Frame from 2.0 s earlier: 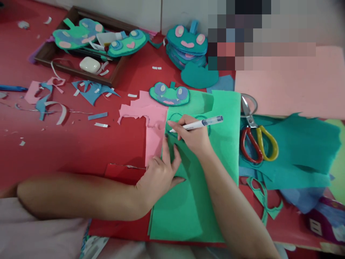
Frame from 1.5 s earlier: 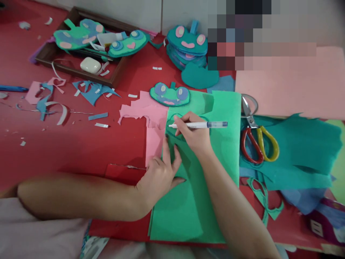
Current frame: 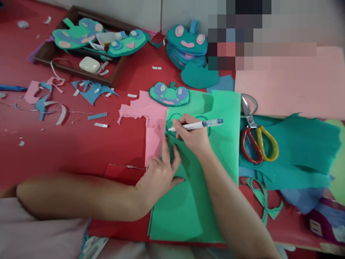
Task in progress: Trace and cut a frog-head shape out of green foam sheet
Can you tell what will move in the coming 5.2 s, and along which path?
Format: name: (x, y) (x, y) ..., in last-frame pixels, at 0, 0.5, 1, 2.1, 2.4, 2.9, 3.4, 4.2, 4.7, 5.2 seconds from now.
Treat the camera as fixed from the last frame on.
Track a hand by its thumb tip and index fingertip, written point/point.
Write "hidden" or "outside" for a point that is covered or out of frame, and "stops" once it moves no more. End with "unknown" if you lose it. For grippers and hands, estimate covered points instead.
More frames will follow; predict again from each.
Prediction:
right hand: (173, 121)/(180, 132) (172, 120)/(175, 129) (172, 120)/(175, 129) (172, 119)/(175, 127) (174, 117)/(177, 126) (176, 116)/(178, 125) (177, 116)/(178, 126) (182, 112)/(184, 124) stops

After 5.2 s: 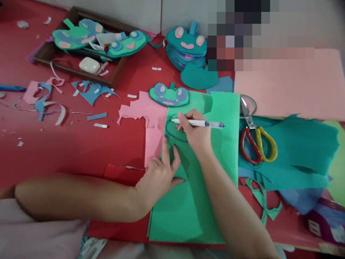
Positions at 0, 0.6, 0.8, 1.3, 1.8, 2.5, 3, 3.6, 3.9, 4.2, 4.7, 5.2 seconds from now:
white marker pen: (198, 123) (198, 122) (199, 122) (199, 122) (199, 122) (208, 121) (201, 121) (200, 122) stops
left hand: (180, 175)/(175, 149) (179, 174)/(175, 149) (179, 175)/(175, 149) (180, 175)/(175, 149) (180, 175)/(175, 149) (180, 149)/(178, 134) (180, 151)/(176, 129) stops
right hand: (179, 114)/(181, 124) (180, 113)/(182, 123) (181, 113)/(183, 122) (181, 112)/(183, 121) (181, 113)/(183, 121) (191, 109)/(191, 117) (183, 112)/(185, 121) (183, 112)/(185, 121) (184, 112)/(185, 120) (184, 111)/(185, 120) (182, 113)/(183, 121) (182, 114)/(184, 121)

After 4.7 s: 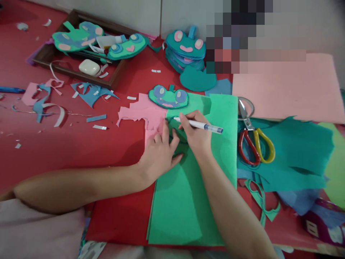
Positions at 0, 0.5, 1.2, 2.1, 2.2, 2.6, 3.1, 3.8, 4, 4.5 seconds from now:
white marker pen: (198, 124) (198, 125) (200, 124) (207, 125) (206, 124) (204, 124) (210, 123) (205, 124) (207, 123) (208, 124)
left hand: (179, 152)/(174, 131) (180, 153)/(174, 131) (180, 152)/(174, 131) (180, 153)/(175, 131) (180, 153)/(175, 131) (180, 153)/(177, 130) (181, 150)/(180, 127) stops
right hand: (181, 115)/(183, 123) (182, 116)/(183, 123) (184, 114)/(185, 122) (191, 112)/(193, 122) (191, 112)/(192, 122) (188, 113)/(191, 123) (192, 110)/(194, 120) (186, 113)/(192, 122) (187, 113)/(193, 121) (188, 113)/(195, 122)

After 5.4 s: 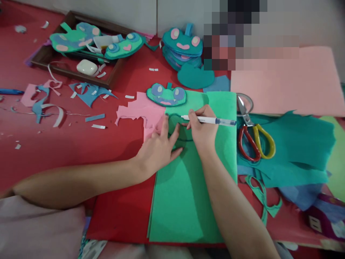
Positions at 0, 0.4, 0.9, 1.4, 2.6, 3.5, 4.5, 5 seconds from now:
white marker pen: (208, 120) (205, 121) (207, 120) (208, 121) (212, 118) (209, 119) (224, 117) (226, 118)
left hand: (181, 147)/(179, 125) (181, 147)/(179, 124) (181, 147)/(179, 125) (180, 147)/(179, 124) (181, 147)/(179, 124) (180, 147)/(179, 124) (181, 147)/(179, 125) (178, 124)/(176, 113)
right hand: (189, 110)/(195, 118) (186, 111)/(192, 120) (188, 109)/(193, 119) (188, 112)/(196, 121) (194, 109)/(200, 119) (193, 112)/(197, 120) (212, 103)/(210, 113) (217, 101)/(213, 110)

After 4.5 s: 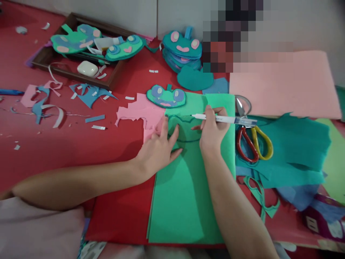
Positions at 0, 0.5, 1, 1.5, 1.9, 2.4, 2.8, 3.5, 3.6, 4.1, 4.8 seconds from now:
white marker pen: (223, 119) (225, 120) (223, 121) (222, 121) (220, 121) (220, 122) (223, 121) (198, 121) (195, 122) (188, 111) (94, 67)
foam frog head with fangs: (166, 97) (166, 97) (166, 97) (154, 73) (151, 70) (151, 73) stops
left hand: (180, 148)/(178, 126) (177, 126)/(175, 114) (153, 96)/(147, 94) (138, 71)/(134, 74) (138, 70)/(136, 66) (114, 61)/(132, 65) (141, 72)/(151, 80) (173, 118)/(174, 116) (173, 119)/(173, 118) (172, 120)/(166, 126) (92, 92)/(95, 96)
right hand: (211, 105)/(209, 115) (216, 103)/(212, 111) (213, 103)/(208, 111) (210, 104)/(207, 111) (209, 103)/(205, 112) (208, 104)/(205, 112) (219, 105)/(216, 104) (199, 124)/(196, 107) (199, 123)/(195, 106) (189, 116)/(195, 96) (194, 114)/(206, 94)

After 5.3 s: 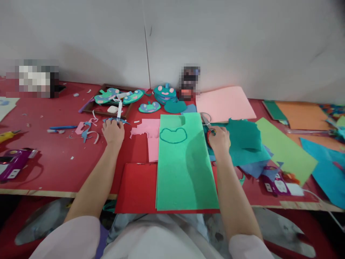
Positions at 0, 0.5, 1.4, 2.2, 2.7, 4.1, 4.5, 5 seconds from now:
scissors with red and yellow handles: (210, 129) (212, 131) (232, 143) (212, 153) (210, 153) (195, 126) (195, 133) (195, 132)
green foam sheet with frog outline: (184, 158) (184, 158) (184, 158) (184, 157) (184, 157) (187, 144) stops
left hand: (120, 122)/(118, 123) (127, 120)/(125, 118) (169, 154)/(169, 144) (163, 131)/(161, 130) (166, 128)/(166, 129) (170, 162)/(170, 166) (162, 164)/(162, 165) (166, 164)/(163, 165)
right hand: (213, 133)/(209, 128) (214, 139)/(218, 130) (232, 153)/(240, 139) (211, 160)/(213, 151) (208, 159)/(211, 149) (192, 130)/(195, 121) (191, 137)/(194, 131) (192, 137)/(195, 130)

